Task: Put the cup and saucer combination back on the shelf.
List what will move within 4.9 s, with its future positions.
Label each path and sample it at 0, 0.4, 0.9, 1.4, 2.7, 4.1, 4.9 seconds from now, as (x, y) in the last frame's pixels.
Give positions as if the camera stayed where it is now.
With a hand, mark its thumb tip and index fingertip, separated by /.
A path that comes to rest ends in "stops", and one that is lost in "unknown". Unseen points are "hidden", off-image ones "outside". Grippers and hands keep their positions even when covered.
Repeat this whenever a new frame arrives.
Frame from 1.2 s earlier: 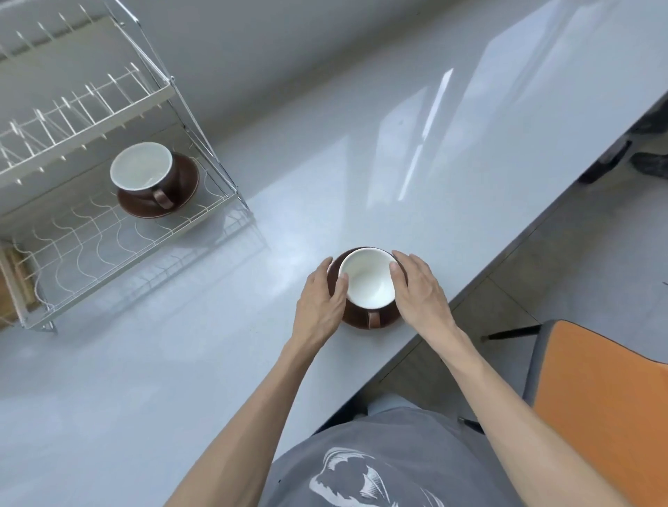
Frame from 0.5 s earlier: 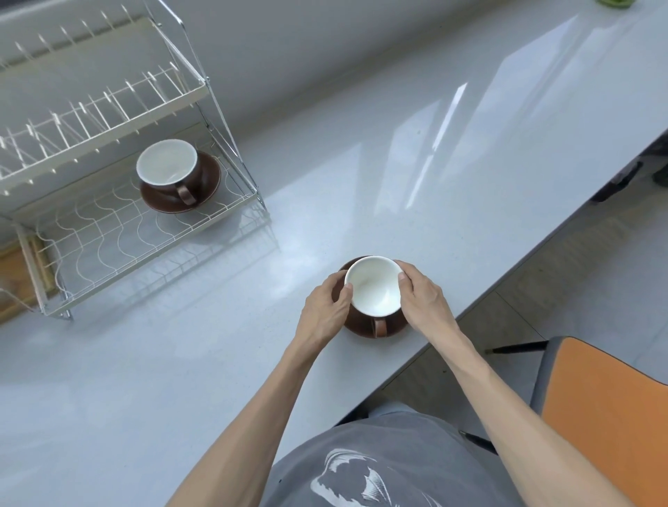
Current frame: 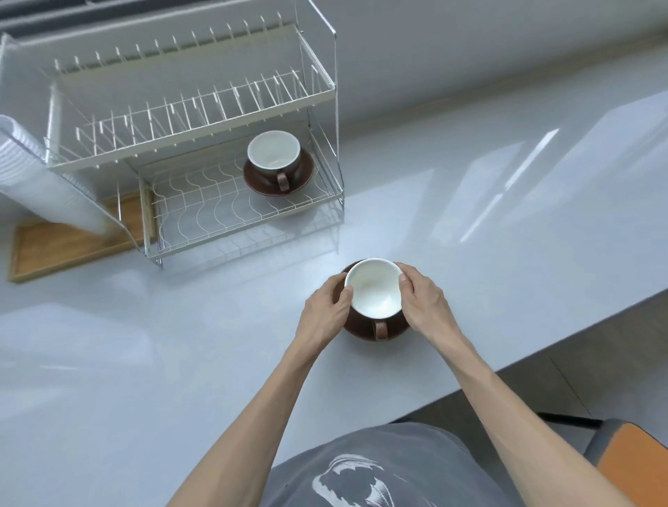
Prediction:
brown cup and saucer: (376, 298) (310, 292) (252, 282) (206, 224) (191, 189) stops
left hand: (349, 285)/(353, 274) (278, 284)/(284, 272) (211, 277)/(219, 265) (166, 211)/(176, 208) (158, 159)/(164, 174) (256, 151)/(244, 144) (257, 158)/(254, 159)
right hand: (406, 274)/(393, 262) (333, 263)/(322, 254) (267, 250)/(258, 248) (219, 191)/(210, 192) (199, 158)/(194, 164) (277, 147)/(288, 134) (305, 143)/(301, 156)

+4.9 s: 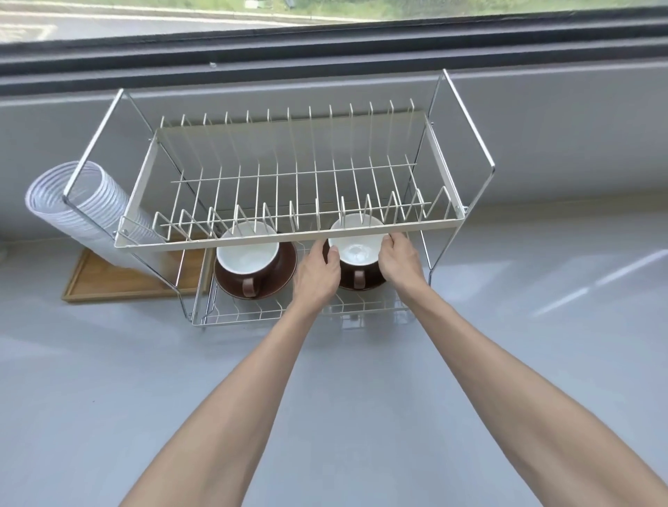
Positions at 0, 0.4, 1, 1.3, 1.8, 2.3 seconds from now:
left hand: (332, 246)/(328, 239) (330, 250)/(324, 239) (299, 260)/(302, 260) (241, 256)/(242, 257) (219, 244)/(221, 233) (215, 258)/(228, 256)
right hand: (391, 237)/(382, 249) (388, 240)/(378, 248) (333, 245)/(341, 238) (278, 247)/(286, 239) (268, 237)/(271, 226) (278, 245)/(279, 248)

